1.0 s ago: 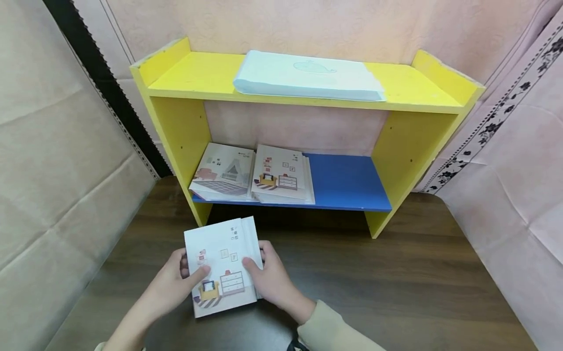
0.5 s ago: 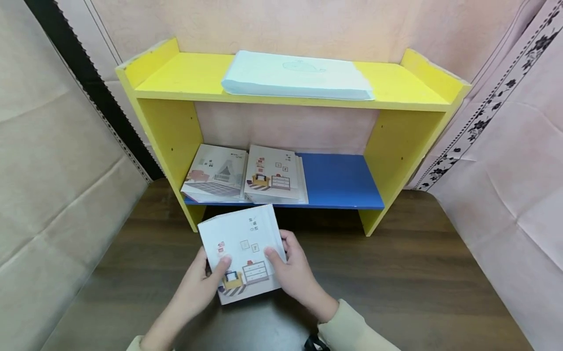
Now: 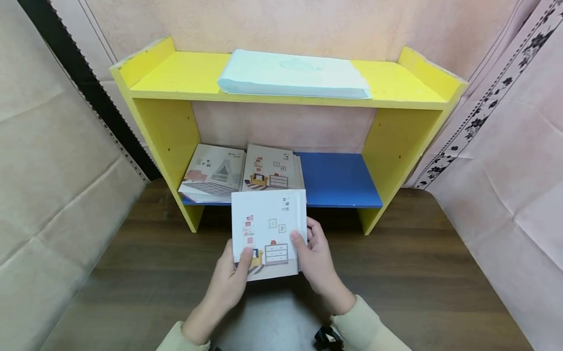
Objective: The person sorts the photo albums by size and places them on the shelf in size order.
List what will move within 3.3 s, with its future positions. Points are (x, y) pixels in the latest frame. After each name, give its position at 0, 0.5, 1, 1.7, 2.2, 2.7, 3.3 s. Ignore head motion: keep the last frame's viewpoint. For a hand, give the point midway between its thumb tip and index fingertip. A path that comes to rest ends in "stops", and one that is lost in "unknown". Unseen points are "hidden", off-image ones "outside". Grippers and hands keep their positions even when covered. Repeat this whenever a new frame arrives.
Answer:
stack of white illustrated photo albums: (269, 234) (274, 224) (288, 212) (311, 204) (325, 203) (331, 193) (327, 179)
left hand: (249, 244) (252, 233) (265, 221) (289, 223) (302, 220) (307, 212) (309, 203)
right hand: (292, 225) (295, 226) (308, 227) (331, 219) (348, 217) (340, 216) (334, 205)

